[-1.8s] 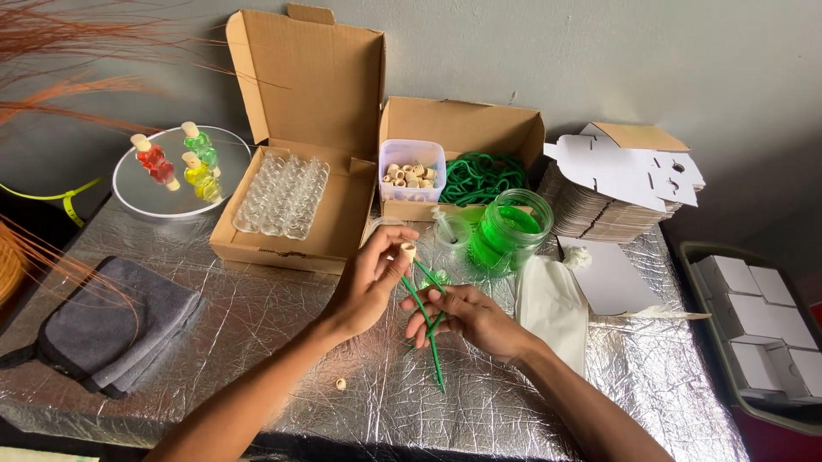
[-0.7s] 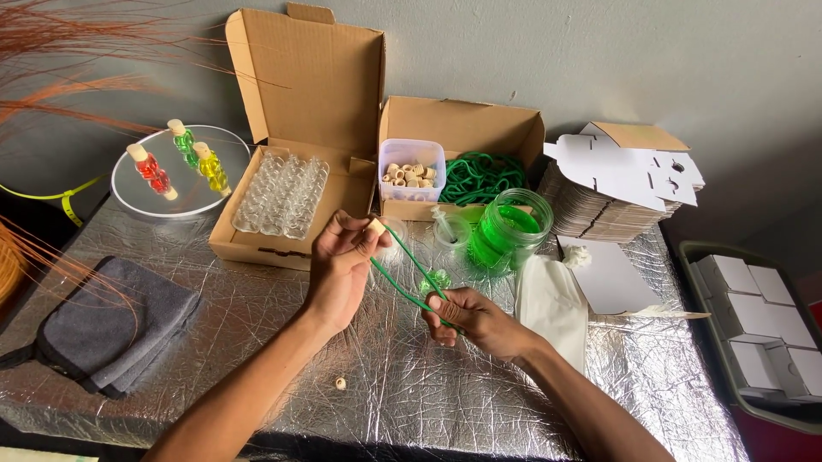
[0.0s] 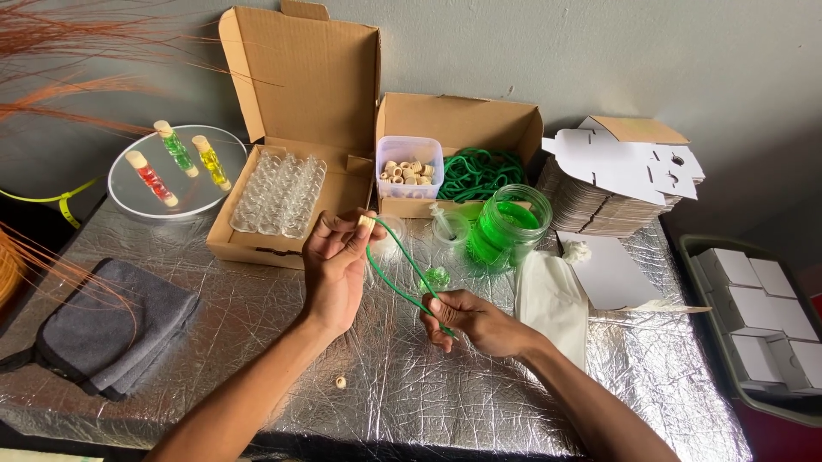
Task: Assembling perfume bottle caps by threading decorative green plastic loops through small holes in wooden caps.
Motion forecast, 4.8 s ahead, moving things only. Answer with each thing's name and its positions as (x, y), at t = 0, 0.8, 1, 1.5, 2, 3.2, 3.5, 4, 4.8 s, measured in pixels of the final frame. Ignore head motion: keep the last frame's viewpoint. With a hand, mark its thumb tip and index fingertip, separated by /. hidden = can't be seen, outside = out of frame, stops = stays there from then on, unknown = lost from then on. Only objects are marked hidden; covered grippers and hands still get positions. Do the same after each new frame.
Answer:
wooden bottle cap: (366, 225) (336, 207) (343, 209) (354, 215) (355, 214) (434, 287) (425, 281) (374, 229) hidden
green cord: (408, 276) (393, 267) (393, 274) (397, 274) (402, 263) (403, 336) (438, 334) (417, 282) (437, 294)
left hand: (363, 226)/(354, 226) (336, 211)/(327, 209) (342, 213)/(334, 210) (353, 221)/(344, 210) (357, 221)/(348, 213) (436, 302)/(434, 291) (434, 293)/(435, 263) (376, 227)/(383, 210) (441, 298)/(457, 277)
right hand: (430, 301)/(432, 340) (425, 329)/(426, 367) (423, 343)/(413, 377) (436, 371)/(435, 410) (423, 354)/(411, 380) (436, 298)/(415, 316) (428, 303)/(423, 323) (439, 293)/(432, 320) (445, 301)/(444, 327)

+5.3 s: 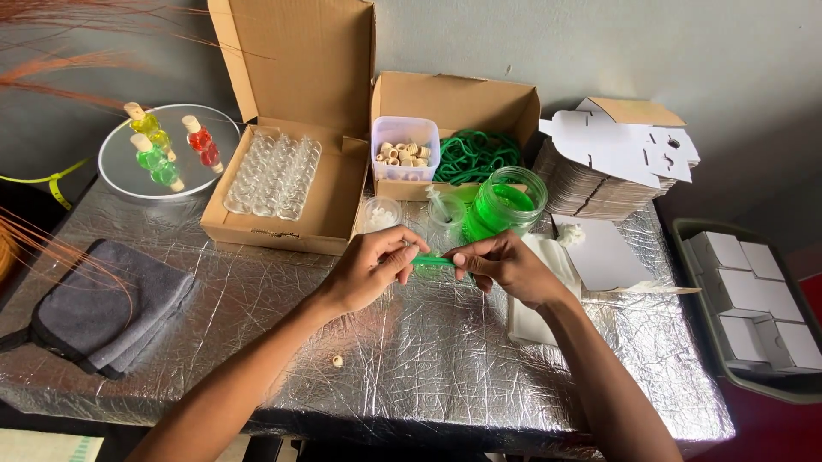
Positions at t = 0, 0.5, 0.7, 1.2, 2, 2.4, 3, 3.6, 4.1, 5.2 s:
green cord: (430, 261) (418, 274) (415, 278) (412, 272) (413, 286) (409, 288) (406, 284) (396, 298) stops
left hand: (415, 247)/(427, 251) (432, 275)/(439, 254) (439, 279)/(439, 263) (434, 273)/(438, 269) (437, 271)/(435, 265) (432, 272)/(436, 270) (431, 275)/(434, 268) (430, 270)/(434, 266) (424, 264)/(430, 255) (429, 272)/(437, 271)
right hand: (456, 262)/(444, 254) (437, 276)/(432, 256) (433, 273)/(431, 260) (454, 256)/(452, 249) (441, 268)/(434, 259) (437, 268)/(434, 259) (449, 263)/(445, 252) (437, 272)/(450, 256) (439, 264)/(437, 249) (431, 267)/(428, 264)

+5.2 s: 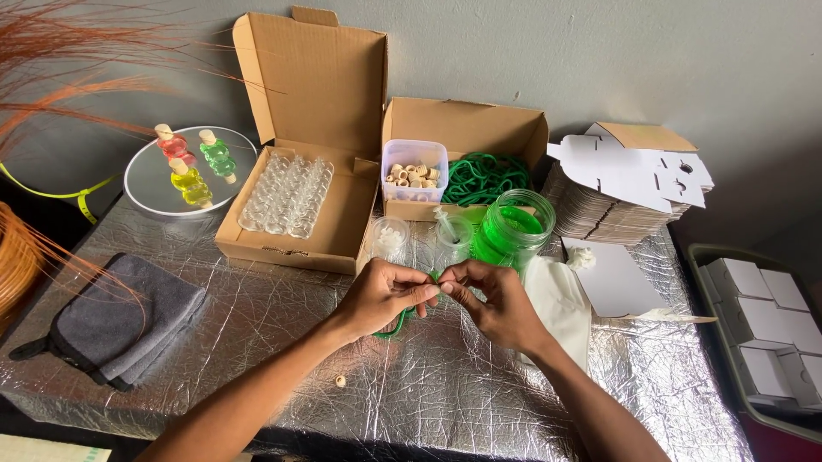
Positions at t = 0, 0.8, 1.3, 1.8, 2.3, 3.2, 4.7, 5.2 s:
green cord: (401, 318) (437, 275) (382, 302) (390, 306) (436, 282) (437, 284) (428, 280) (486, 256)
small wooden bead: (340, 380) (340, 380) (340, 380) (402, 324) (460, 271) (449, 285) (441, 283) hidden
left hand: (434, 293)/(442, 293) (421, 287)/(432, 278) (405, 259)/(408, 261) (413, 267)/(417, 266) (435, 299)/(443, 299) (433, 294)/(442, 291) (436, 283)/(442, 270) (436, 284)/(443, 285)
right hand: (435, 289)/(433, 285) (442, 274)/(439, 274) (416, 338)/(402, 334) (375, 408)/(347, 402) (457, 268)/(471, 257) (444, 286)/(440, 274) (441, 284)/(442, 283) (554, 230)/(545, 234)

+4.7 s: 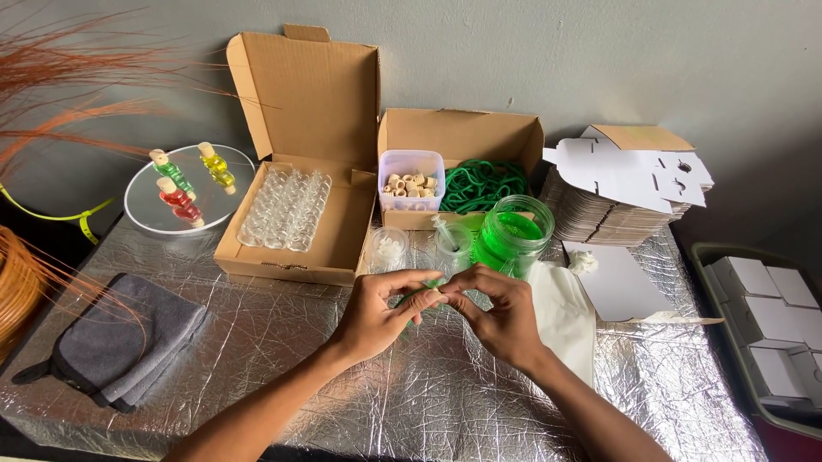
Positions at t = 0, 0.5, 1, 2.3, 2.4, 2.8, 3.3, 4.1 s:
wooden bottle cap: hidden hidden hidden hidden hidden (436, 307) (454, 278) (446, 282)
green cord: (426, 293) (484, 265) (447, 311) (464, 302) (464, 304) (464, 308) (492, 296) (479, 295)
small wooden bead: (441, 294) hidden hidden hidden hidden (441, 306) (461, 276) hidden
left hand: (434, 295)/(440, 281) (434, 296)/(442, 297) (436, 302)/(447, 306) (437, 302)/(437, 275) (437, 301)/(437, 277) (434, 296)/(442, 279) (442, 309)/(436, 270) (434, 290)/(432, 282)
right hand: (440, 296)/(441, 295) (552, 237)/(543, 242) (503, 264)/(492, 255) (435, 314)/(431, 303) (434, 313)/(432, 303) (434, 320)/(428, 303) (455, 290)/(454, 266) (457, 292)/(437, 272)

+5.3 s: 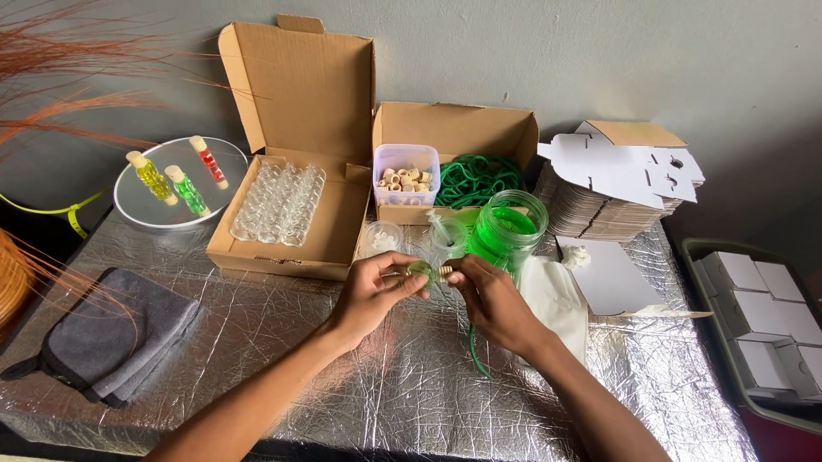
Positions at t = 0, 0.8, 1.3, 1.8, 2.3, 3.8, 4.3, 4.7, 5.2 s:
wooden bottle cap: (443, 271) (449, 281) hidden hidden hidden (452, 296) (450, 305) (442, 285) (448, 307)
green cord: (471, 341) (479, 349) (485, 351) (489, 347) (490, 344) (490, 320) (473, 312) (461, 274) (453, 282)
small wooden bead: (450, 269) hidden hidden hidden hidden (464, 295) (460, 304) hidden hidden
small green perfume bottle: (419, 271) (427, 278) (430, 275) (436, 277) (438, 274) (445, 301) (441, 305) (431, 293) (453, 325)
left hand: (427, 279)/(428, 267) (427, 281)/(428, 269) (434, 298)/(435, 263) (423, 278)/(431, 263) (431, 288)/(434, 263) (457, 320)/(441, 325) (452, 319)/(448, 305) (445, 308)/(442, 301) (454, 317)/(453, 308)
right hand: (452, 276)/(442, 278) (450, 277)/(457, 303) (449, 277)/(459, 298) (452, 278)/(454, 286) (454, 275)/(459, 288) (451, 300)/(455, 310) (447, 308)/(454, 315) (457, 274)/(464, 294) (461, 271)/(457, 296)

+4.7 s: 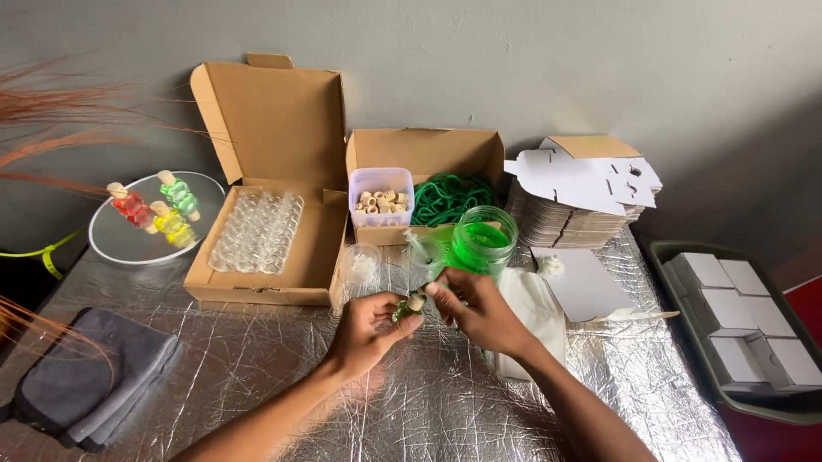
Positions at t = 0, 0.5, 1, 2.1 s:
wooden bottle cap: (416, 302) (422, 323) (414, 308) (412, 289)
small green perfume bottle: (402, 311) (424, 339) (411, 321) (410, 297)
left hand: (420, 324)/(418, 318) (429, 333)/(428, 324) (418, 309)/(421, 304) (419, 297)/(420, 271)
right hand: (428, 290)/(437, 309) (431, 287)/(430, 312) (438, 279)/(430, 299) (469, 270)/(466, 280)

